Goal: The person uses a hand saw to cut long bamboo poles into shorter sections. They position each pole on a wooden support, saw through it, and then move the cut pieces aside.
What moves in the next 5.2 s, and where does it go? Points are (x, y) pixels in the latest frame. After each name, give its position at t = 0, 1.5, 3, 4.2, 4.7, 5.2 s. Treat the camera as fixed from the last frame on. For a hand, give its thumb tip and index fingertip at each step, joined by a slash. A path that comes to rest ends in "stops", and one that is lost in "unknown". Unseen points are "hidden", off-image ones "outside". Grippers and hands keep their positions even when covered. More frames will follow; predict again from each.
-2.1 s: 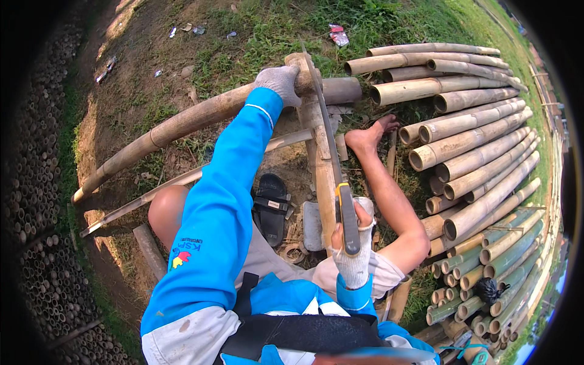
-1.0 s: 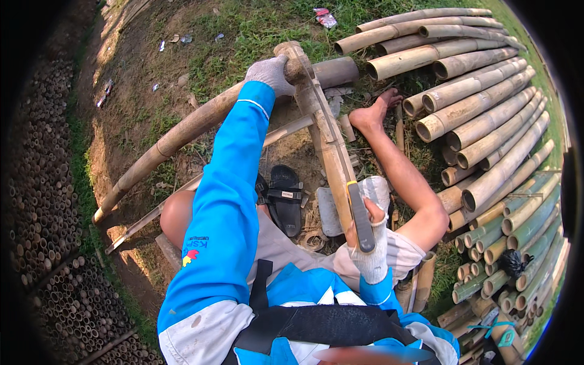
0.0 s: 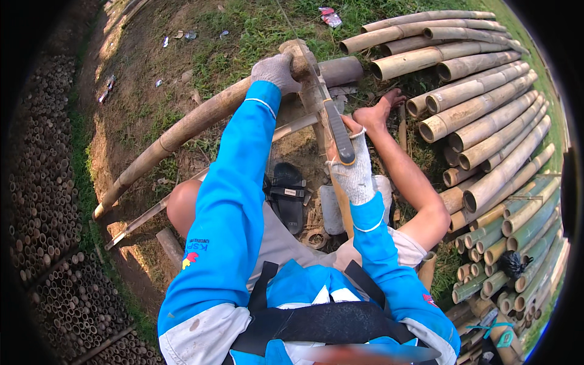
hand saw with black and yellow handle: (321, 87) (342, 154) (314, 68) (318, 80) (310, 61) (321, 83)
right hand: (331, 144)/(335, 121) (350, 210)/(360, 185) (323, 128)/(328, 105) (328, 142)/(335, 118) (326, 119)/(332, 100) (338, 137)/(342, 115)

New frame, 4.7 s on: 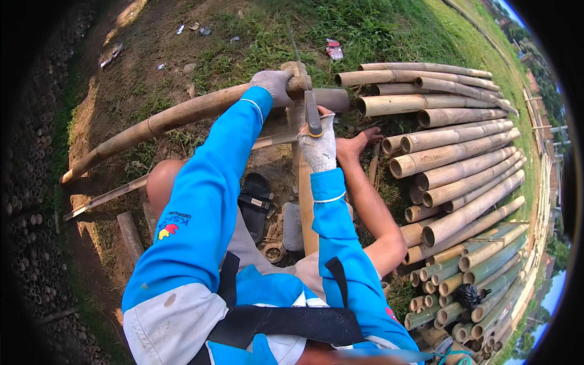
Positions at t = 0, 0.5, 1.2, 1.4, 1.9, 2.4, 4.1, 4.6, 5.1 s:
hand saw with black and yellow handle: (306, 84) (311, 106) (306, 86) (316, 148) (308, 103) (305, 89) (306, 96) (309, 106) (311, 157)
right hand: (307, 140)/(316, 124) (314, 157)/(323, 138) (306, 126)/(315, 108) (318, 208)/(331, 192) (310, 152)/(319, 135) (304, 122)/(313, 104) (309, 141)/(317, 122) (306, 157)/(317, 136) (312, 202)/(323, 182)

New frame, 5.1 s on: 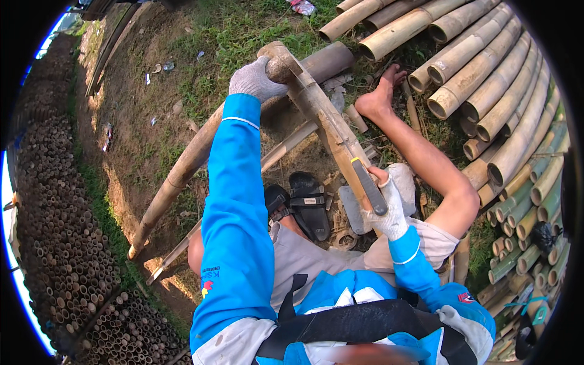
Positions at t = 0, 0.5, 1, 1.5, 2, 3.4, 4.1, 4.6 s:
hand saw with black and yellow handle: (339, 140) (351, 156) (340, 135) (338, 118) (369, 111) hidden hidden hidden
long brown bamboo pole: (187, 162) (188, 158) (185, 161) (183, 163) (183, 168) (182, 169) (195, 222) (240, 287)
left hand: (286, 91)/(267, 62) (283, 84)/(263, 56) (283, 85)/(263, 58) (283, 85)/(262, 57) (283, 85)/(260, 57) (187, 164)/(169, 169) (178, 217)/(184, 210) (230, 297)/(232, 287)
right hand: (361, 187)/(364, 162) (373, 202)/(376, 176) (362, 182)/(365, 161) (355, 172)/(355, 148) (367, 156)/(372, 137) (303, 61)/(310, 47) (369, 120)/(361, 112) (271, 133)/(269, 124)

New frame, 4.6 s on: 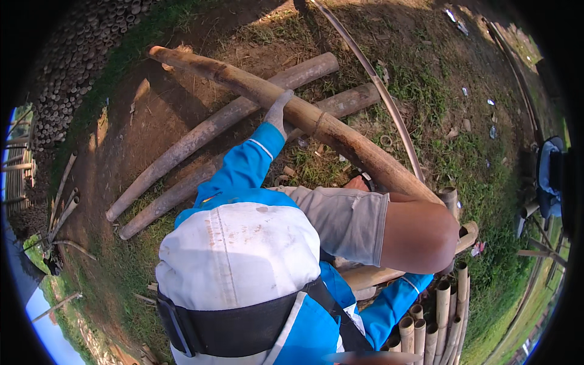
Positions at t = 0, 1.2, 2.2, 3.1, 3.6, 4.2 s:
long brown bamboo pole: (306, 116) (226, 90) hidden hidden hidden hidden
left hand: (287, 92)/(291, 94) (204, 100)/(184, 104) (356, 105)/(363, 96) (397, 320)/(411, 307) (402, 325)/(402, 317) (426, 323)/(411, 320)
right hand: (448, 230)/(447, 224) (412, 236)/(413, 230) (386, 284)/(392, 287) (383, 318)/(382, 314) (384, 319)/(384, 314) (388, 321)/(388, 314)

